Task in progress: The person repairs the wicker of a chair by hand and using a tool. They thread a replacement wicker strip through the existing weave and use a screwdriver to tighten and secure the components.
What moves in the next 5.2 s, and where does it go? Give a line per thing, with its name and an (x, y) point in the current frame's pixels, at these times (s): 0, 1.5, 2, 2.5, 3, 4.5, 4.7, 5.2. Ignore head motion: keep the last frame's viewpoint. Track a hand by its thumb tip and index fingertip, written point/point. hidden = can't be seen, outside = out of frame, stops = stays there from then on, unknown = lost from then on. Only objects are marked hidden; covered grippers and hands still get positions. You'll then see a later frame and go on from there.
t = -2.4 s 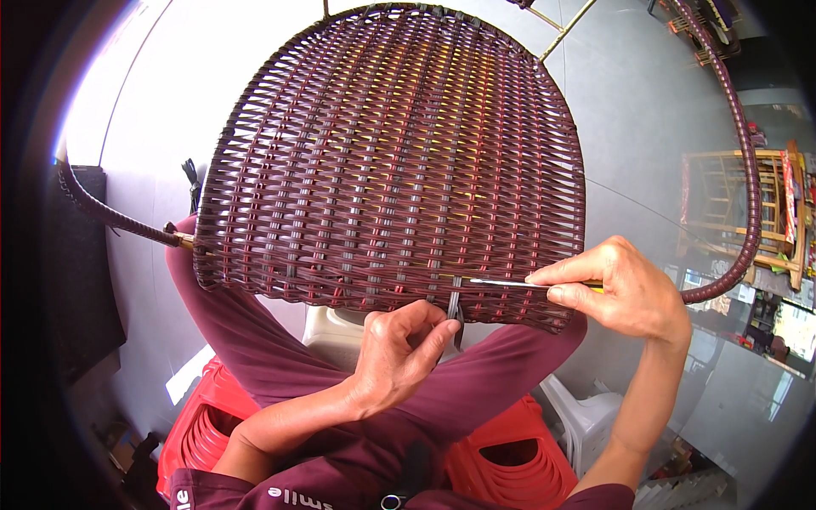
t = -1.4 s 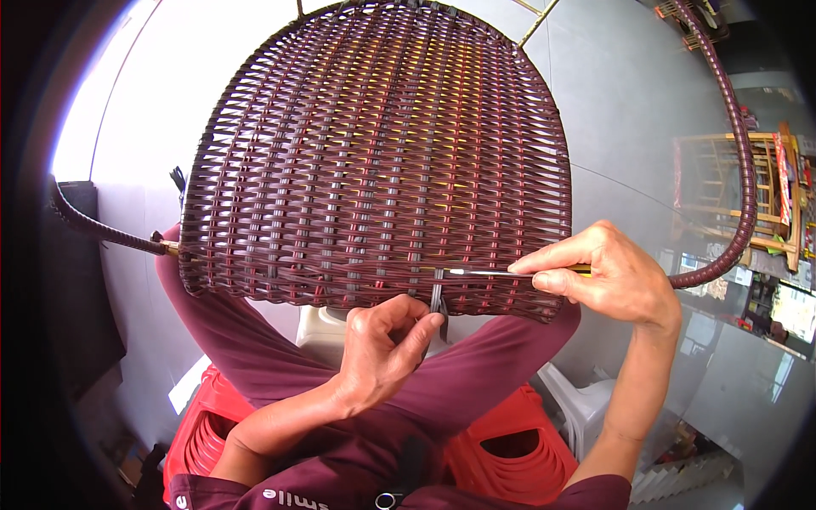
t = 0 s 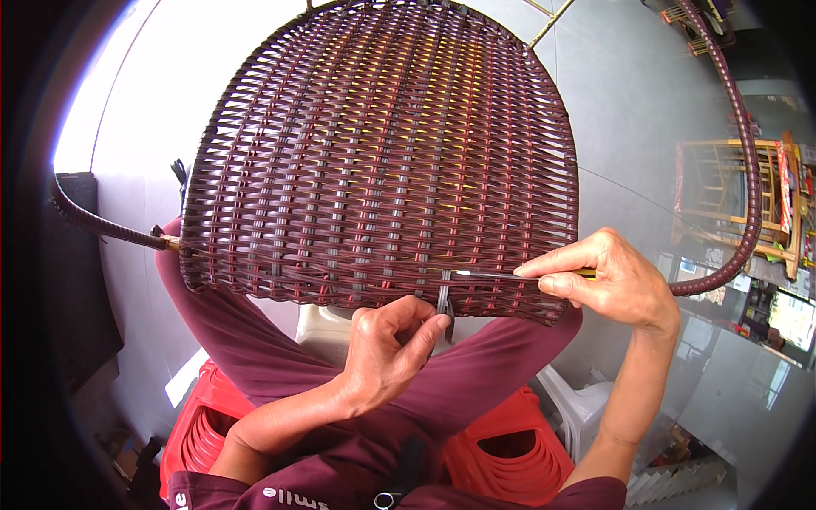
yellow and black screwdriver: (532, 275) (527, 295) (527, 293) (529, 300) (523, 303) (513, 295) (506, 302) (537, 280)
dark gray wicker strip: (444, 301) (445, 302) (443, 324) (444, 324) (444, 318) (444, 318) (444, 318) (445, 328)
left hand: (442, 317)/(430, 333) (440, 313)/(428, 326) (429, 307)/(431, 286) (416, 306)/(421, 291) (411, 301)/(413, 298) (430, 300)/(421, 302) (428, 297)/(422, 296) (418, 280)/(451, 247)
right hand: (539, 287)/(523, 273) (534, 308)/(521, 288) (536, 303)/(525, 283) (532, 312)/(524, 286) (526, 317)/(521, 289) (512, 309)/(506, 282) (505, 314)/(501, 290) (531, 295)/(538, 264)

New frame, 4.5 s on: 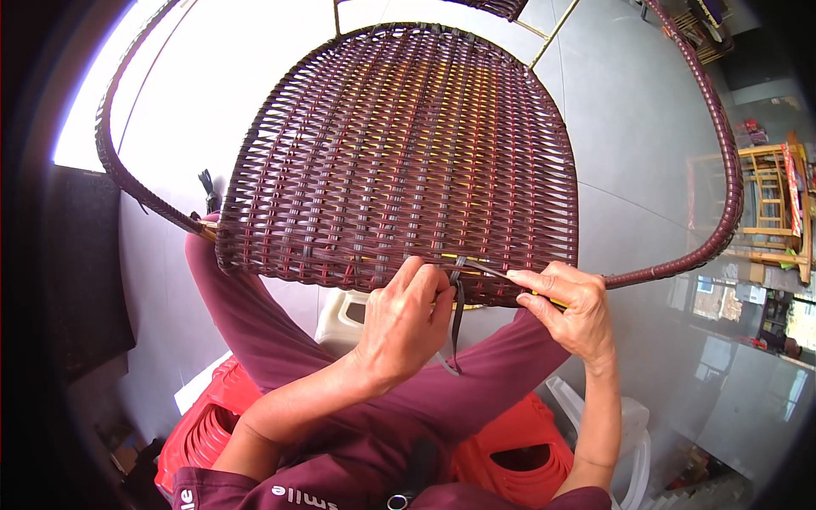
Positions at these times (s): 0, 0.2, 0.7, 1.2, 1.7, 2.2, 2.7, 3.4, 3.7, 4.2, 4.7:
yellow and black screwdriver: (522, 284) (515, 290) (542, 268) (531, 303) (519, 281) (490, 240) (504, 252) (475, 240) (466, 239) (492, 213) (576, 190)
dark gray wicker strip: (458, 306) (457, 307) (458, 314) (457, 307) (461, 308) (460, 306) (465, 301) (470, 306) (470, 319) (468, 290) (439, 295)
left hand: (445, 290)/(436, 290) (443, 288)/(438, 284) (434, 268)/(464, 239) (400, 292)/(398, 267) (426, 291)/(427, 285) (440, 289)/(436, 293) (445, 294)/(438, 296) (458, 293)/(446, 296) (457, 293)/(446, 295) (459, 305)/(438, 302) (409, 360)/(415, 362)
right hand: (521, 299)/(514, 271) (515, 303)/(509, 276) (538, 282)/(542, 252) (505, 314)/(519, 309) (495, 292)/(508, 283) (488, 260)/(497, 251) (497, 271)/(507, 264) (475, 264)/(483, 263) (465, 255)/(482, 266) (474, 238)/(487, 246) (526, 202)/(527, 205)

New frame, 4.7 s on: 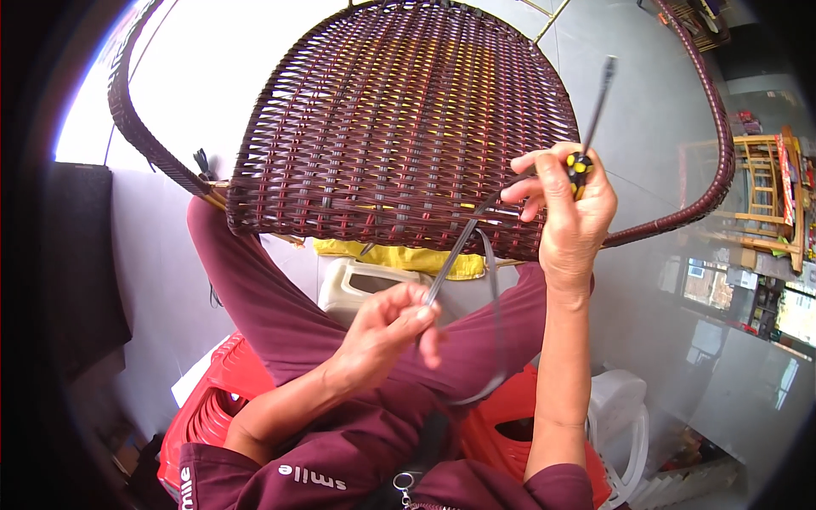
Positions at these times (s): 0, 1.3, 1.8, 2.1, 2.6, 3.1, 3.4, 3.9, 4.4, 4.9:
yellow and black screwdriver: (588, 143) hidden hidden hidden (798, 200) (781, 214) (751, 241) (729, 237) (697, 268) (704, 326)
dark gray wicker strip: (462, 242) (582, 86) (497, 121) (505, 116) (497, 65) (409, 96) (540, 97) (535, 97) (547, 141) (319, 495)
left hand: (429, 313)/(435, 316) (496, 204)/(497, 189) (494, 143)/(496, 160) (493, 182)/(497, 174) (488, 201)/(480, 196) (484, 183)/(467, 179) (502, 195)/(473, 182) (485, 202)/(473, 199) (506, 191)/(503, 196) (213, 509)/(234, 451)

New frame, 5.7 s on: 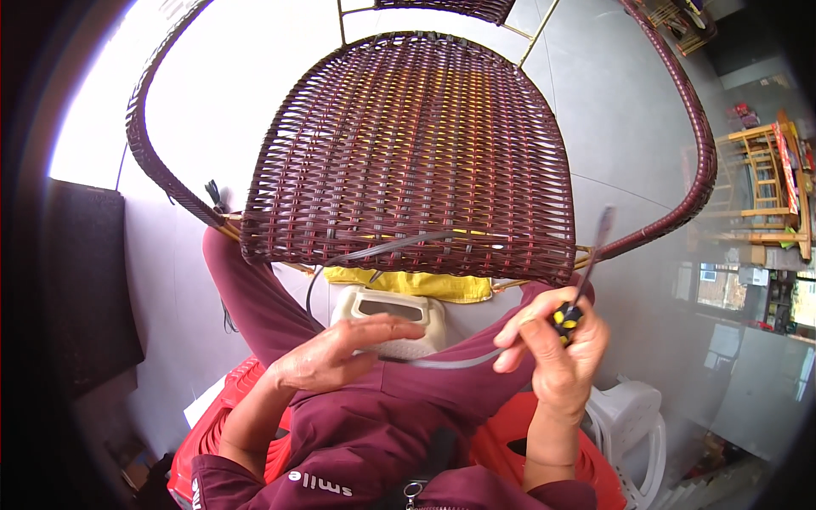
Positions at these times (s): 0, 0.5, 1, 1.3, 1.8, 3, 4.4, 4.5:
yellow and black screwdriver: (576, 300) (544, 258) (534, 263) (535, 261) (533, 249) (543, 237) (547, 254) (544, 256)
dark gray wicker strip: (427, 363) (379, 248) (475, 261) (472, 259) stops
left hand: (389, 376)/(424, 335) (443, 320)/(442, 320) (456, 278)/(458, 266) (455, 284)/(453, 279) (453, 283)/(457, 281) (447, 279)/(455, 277) (454, 280)/(458, 279) (453, 280)/(457, 279)
right hand: (524, 319)/(526, 317) (508, 267)/(515, 259) (541, 272)/(541, 250) (542, 273)/(541, 253) (540, 261)/(538, 243) (546, 231)/(544, 239) (556, 261)/(547, 247) (555, 264)/(546, 248)

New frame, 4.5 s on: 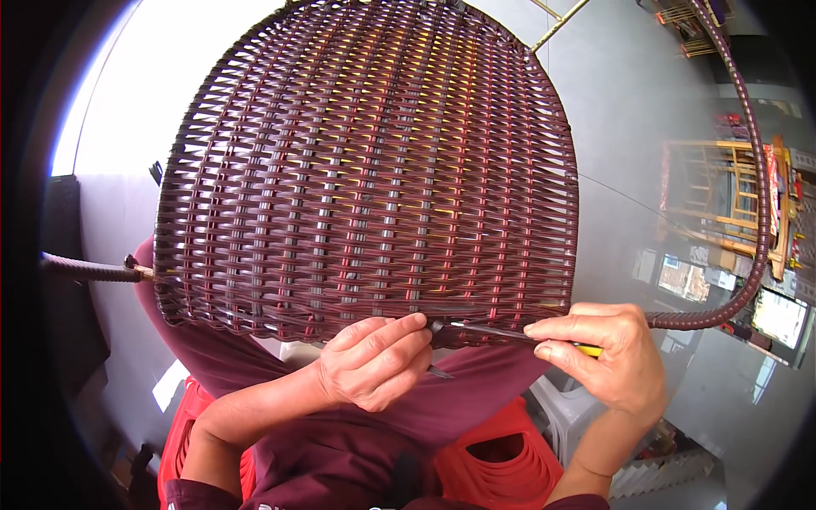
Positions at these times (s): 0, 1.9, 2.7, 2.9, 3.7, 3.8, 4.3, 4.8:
yellow and black screwdriver: (532, 337) (524, 327) (525, 311) (524, 308) (510, 331) (500, 342) (488, 360) (479, 358)
dark gray wicker strip: (435, 326) (436, 326) (436, 327) (447, 371) (458, 360) (457, 361) hidden hidden
left hand: (417, 350)/(421, 349) (417, 350)/(423, 350) (417, 348)/(425, 352) (421, 344)/(423, 349) (427, 345)/(434, 340) (426, 346)/(433, 340) stops
right hand: (544, 348)/(537, 327) (530, 336)/(527, 315) (535, 314)/(527, 304) (536, 313)/(526, 304) (514, 342)/(520, 331) (502, 360)/(507, 340) (488, 384)/(495, 360) (474, 387)/(483, 365)

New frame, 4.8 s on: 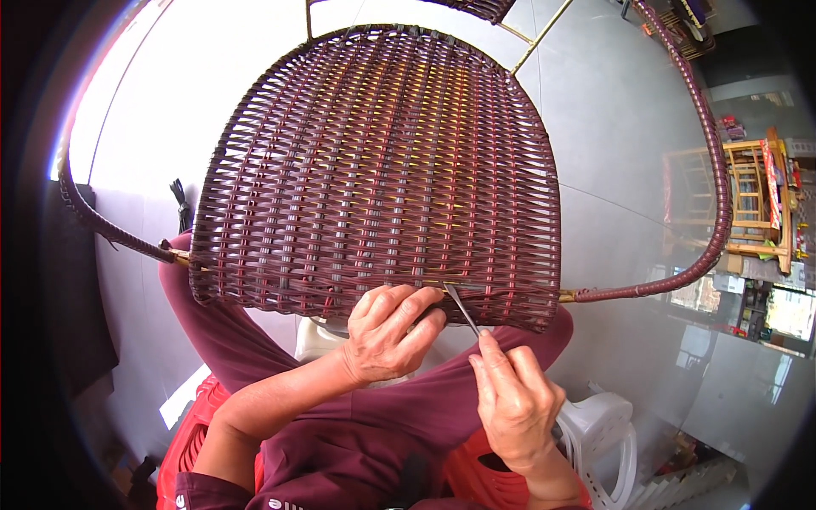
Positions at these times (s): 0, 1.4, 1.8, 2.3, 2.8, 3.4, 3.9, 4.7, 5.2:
yellow and black screwdriver: (479, 335) (461, 334) (461, 340) (459, 337) (458, 333) (457, 331) (457, 330) (506, 310) (512, 295)
dark gray wicker strip: hidden (443, 305) (436, 304) (426, 304) (431, 298) (432, 293) stops
left hand: (432, 324)/(436, 313) (430, 313)/(434, 308) (430, 308)/(433, 301) (410, 317)/(411, 318) (425, 306)/(428, 334) (429, 302)/(434, 318) (435, 298)/(433, 317) stops
right hand: (477, 365)/(483, 339) (456, 362)/(468, 331) (454, 346)/(467, 332) (450, 346)/(464, 334) (450, 342)/(464, 328) (444, 339)/(462, 327) (450, 340)/(463, 325) (514, 324)/(516, 304) (522, 305)/(522, 289)

